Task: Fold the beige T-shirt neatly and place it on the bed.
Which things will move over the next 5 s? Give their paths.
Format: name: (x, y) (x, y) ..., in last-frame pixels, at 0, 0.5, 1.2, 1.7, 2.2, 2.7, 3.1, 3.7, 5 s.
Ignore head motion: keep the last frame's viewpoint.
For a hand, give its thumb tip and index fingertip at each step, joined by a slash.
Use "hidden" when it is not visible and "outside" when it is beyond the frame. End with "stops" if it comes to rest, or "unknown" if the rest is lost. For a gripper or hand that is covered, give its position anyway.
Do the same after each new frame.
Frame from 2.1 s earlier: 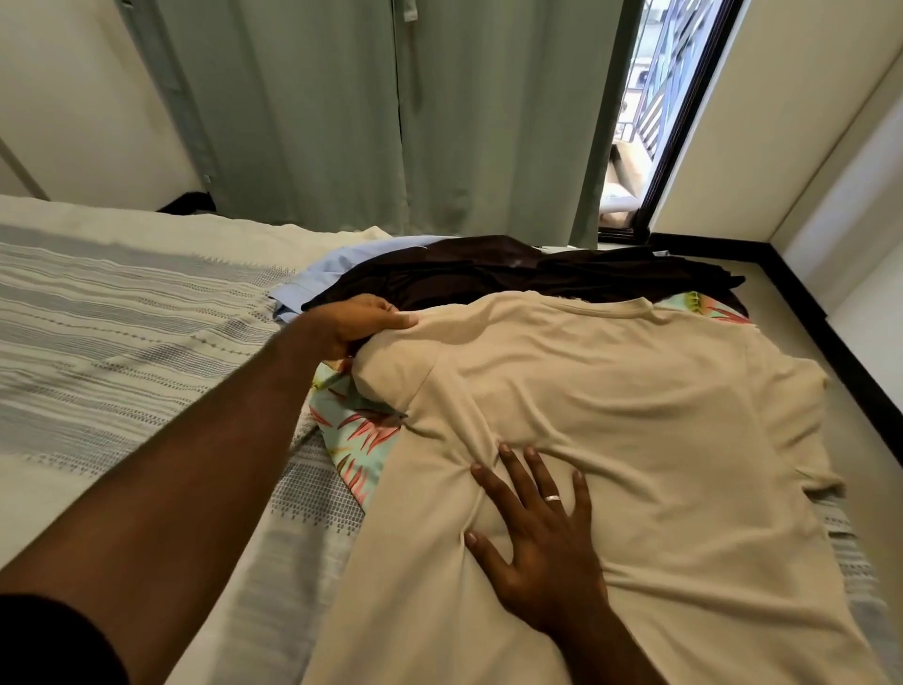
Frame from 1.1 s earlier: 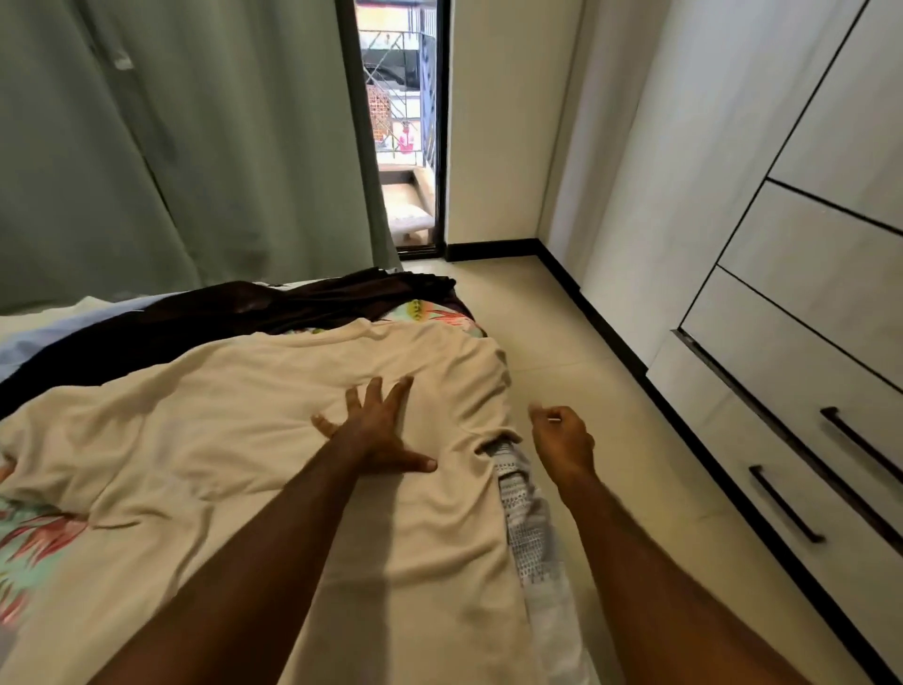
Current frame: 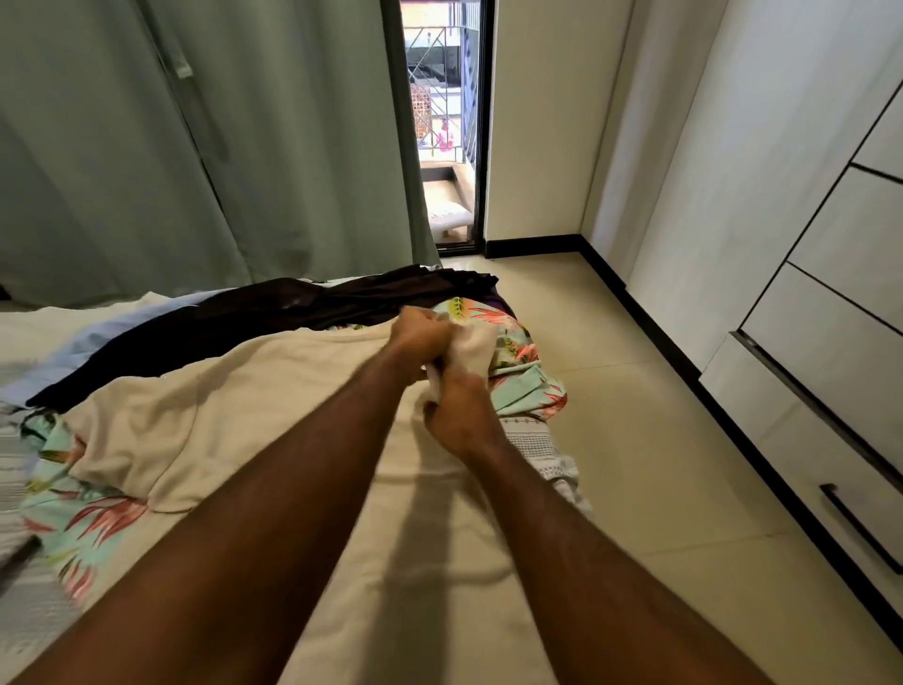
beige T-shirt: (339, 508) (317, 530) (298, 620) (283, 670) (263, 684) (314, 609) (319, 547) (303, 572) (272, 578)
left hand: (455, 327)/(447, 325) (345, 347)/(345, 351) (434, 527)/(420, 562) (398, 569)/(415, 555) (380, 576)/(377, 585) (324, 465)/(315, 497) (347, 409)/(324, 422) (263, 449)/(239, 460) (91, 654)/(56, 677)
right hand: (429, 403)/(428, 362) (432, 586)/(464, 526) outside outside outside (417, 608)/(413, 530) (404, 617)/(420, 511) (402, 623)/(415, 520) (68, 497)/(86, 467)

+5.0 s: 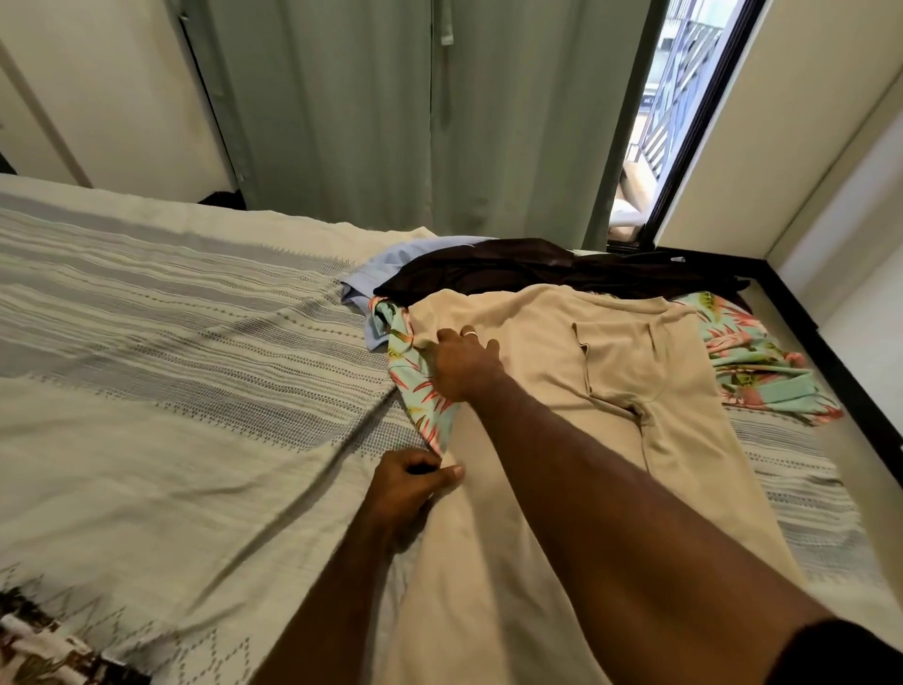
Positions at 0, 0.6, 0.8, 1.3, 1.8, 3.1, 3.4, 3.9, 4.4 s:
beige T-shirt: (593, 473) (599, 473) (627, 478) (660, 518) (703, 575) (742, 608) (744, 565) (688, 497) (693, 502)
left hand: (461, 479)/(453, 484) (500, 466)/(494, 457) (610, 508)/(596, 478) (591, 629)/(559, 579) outside outside (647, 655)/(605, 648) (565, 581)/(561, 599) (552, 594)/(548, 620)
right hand: (429, 366)/(429, 349) (529, 347)/(548, 310) (618, 387)/(624, 357) (592, 551)/(590, 507) (591, 636)/(588, 632) outside (875, 684)/outside (806, 648)/(810, 641) (848, 657)/(833, 663)

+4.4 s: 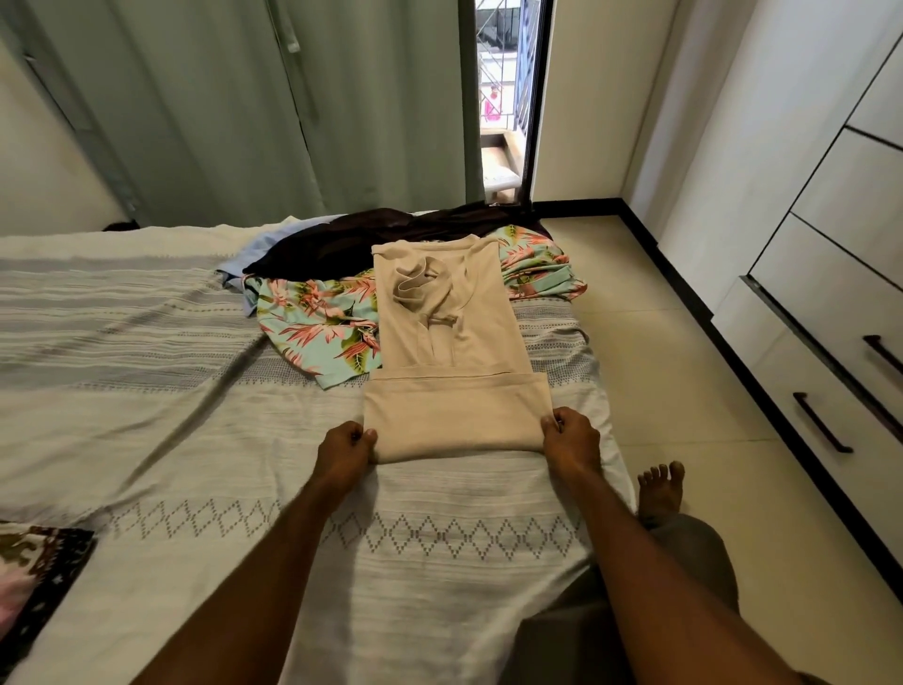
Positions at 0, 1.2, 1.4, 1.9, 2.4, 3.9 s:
beige T-shirt: (451, 353) (455, 373) (455, 365) (465, 438) (465, 426) (464, 372)
left hand: (371, 431)/(370, 447) (391, 469)/(395, 452) (380, 443)/(395, 430) (365, 481)/(377, 493) (379, 451)/(380, 438) (408, 327)/(398, 322)
right hand: (550, 420)/(547, 428) (554, 455)/(533, 437) (554, 431)/(538, 411) (572, 460)/(569, 447) (541, 403)/(548, 410) (510, 319)/(513, 316)

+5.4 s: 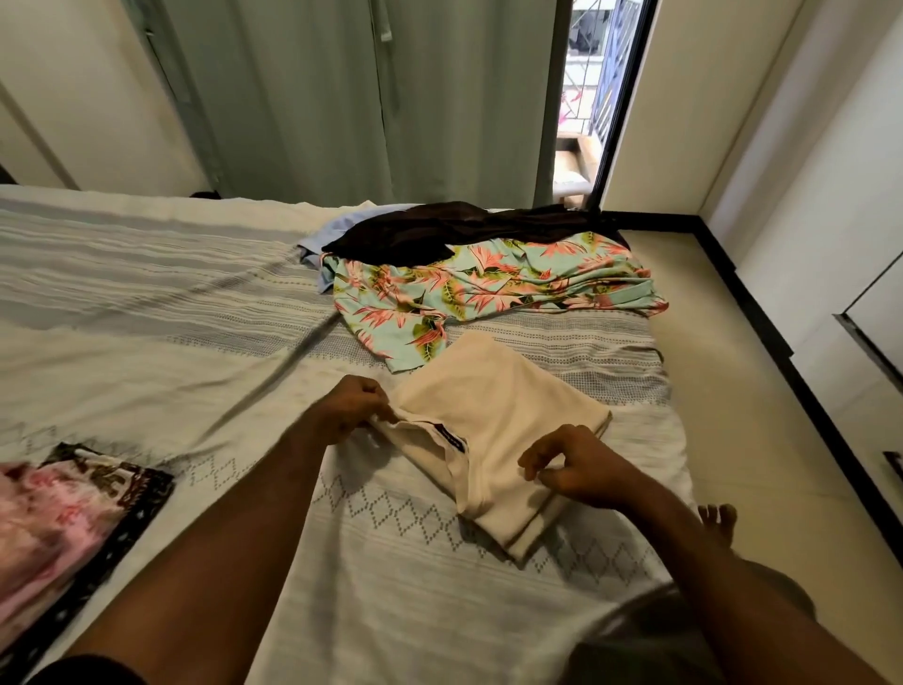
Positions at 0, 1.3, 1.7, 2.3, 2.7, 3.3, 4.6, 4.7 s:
beige T-shirt: (497, 431) (487, 434) (470, 439) (427, 467) (377, 517) (376, 524) (235, 399) (230, 403)
left hand: (382, 426)/(384, 416) (460, 430)/(446, 444) (398, 416)/(393, 408) (361, 497)/(356, 481) (273, 535)/(268, 534) (280, 531)/(270, 537) (148, 410)/(114, 419) (155, 418)/(109, 428)
right hand: (546, 480)/(528, 484) (522, 379)/(541, 379) (528, 422)/(520, 406) (479, 464)/(490, 443) (462, 460)/(496, 404) (410, 465)/(415, 449) (285, 371)/(270, 327) (298, 388)/(288, 351)

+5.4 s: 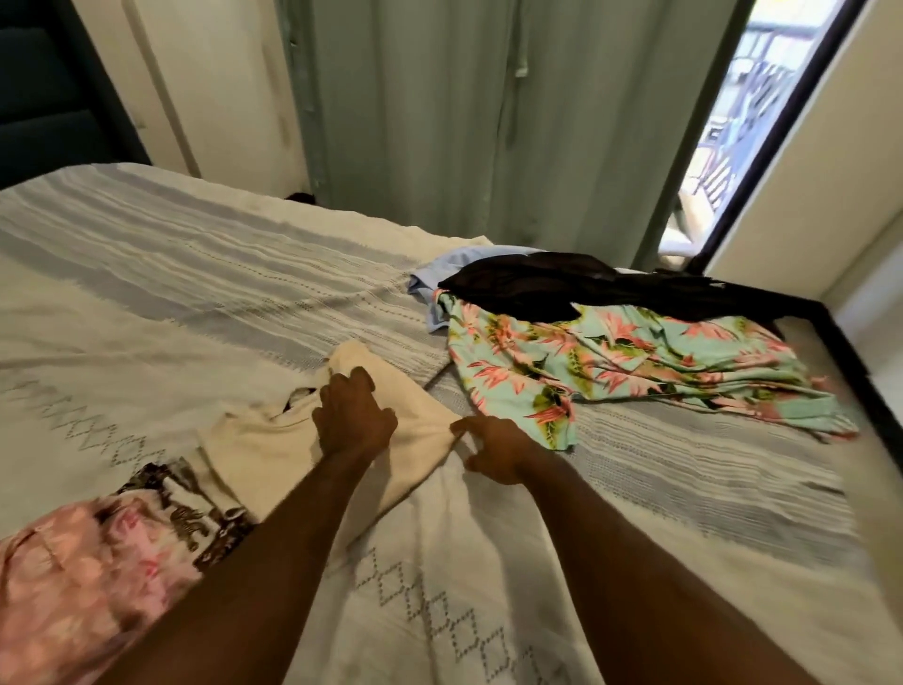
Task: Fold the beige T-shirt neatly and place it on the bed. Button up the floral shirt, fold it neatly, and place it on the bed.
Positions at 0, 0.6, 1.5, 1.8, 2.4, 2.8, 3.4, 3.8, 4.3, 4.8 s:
beige T-shirt: (332, 445) (368, 475) stops
mint floral shirt: (621, 360) (620, 364) (694, 492) (695, 496) (704, 482) (765, 429) (850, 444) outside (819, 336) (727, 348)
dark brown shirt: (578, 285) (578, 285) (578, 285) (616, 399) (632, 391) (595, 375) (654, 411) stops
left hand: (388, 412)/(369, 390) (524, 414)/(498, 415) (699, 683)/(718, 673) (661, 544)/(655, 525) (645, 500)/(641, 482) (575, 376)/(554, 368) outside outside outside outside/(758, 6)
right hand: (468, 460)/(455, 426) (555, 452)/(555, 448) (729, 563)/(730, 569) (735, 612)/(745, 593) (746, 563)/(745, 543) outside outside unknown

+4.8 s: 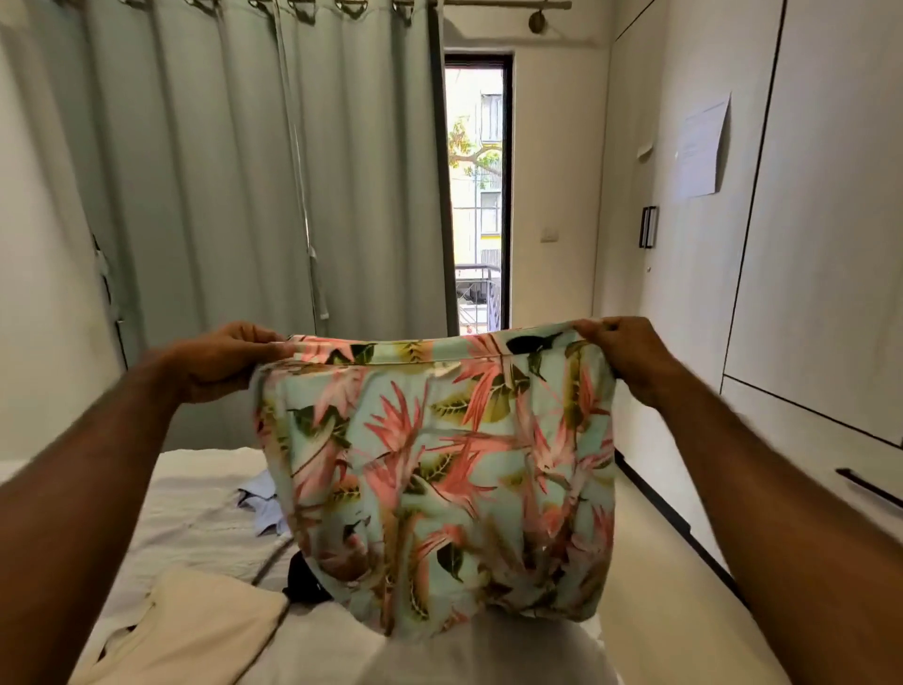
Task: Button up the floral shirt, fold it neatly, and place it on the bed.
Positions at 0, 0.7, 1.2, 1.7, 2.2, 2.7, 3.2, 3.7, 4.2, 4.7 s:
mint floral shirt: (437, 473) (468, 624) (472, 625) (474, 625) (473, 629) (473, 627) (472, 629) (467, 625) (468, 626) (467, 608)
left hand: (287, 353)/(297, 368) outside outside outside (490, 684)/(490, 684) outside (491, 679)/(499, 682) (496, 657)/(505, 664) (495, 665)/(504, 672) (488, 604)/(502, 623)
right hand: (571, 324)/(580, 341) outside outside outside outside outside outside/(505, 680) (511, 667)/(508, 653) (512, 669)/(508, 655) (504, 620)/(503, 606)

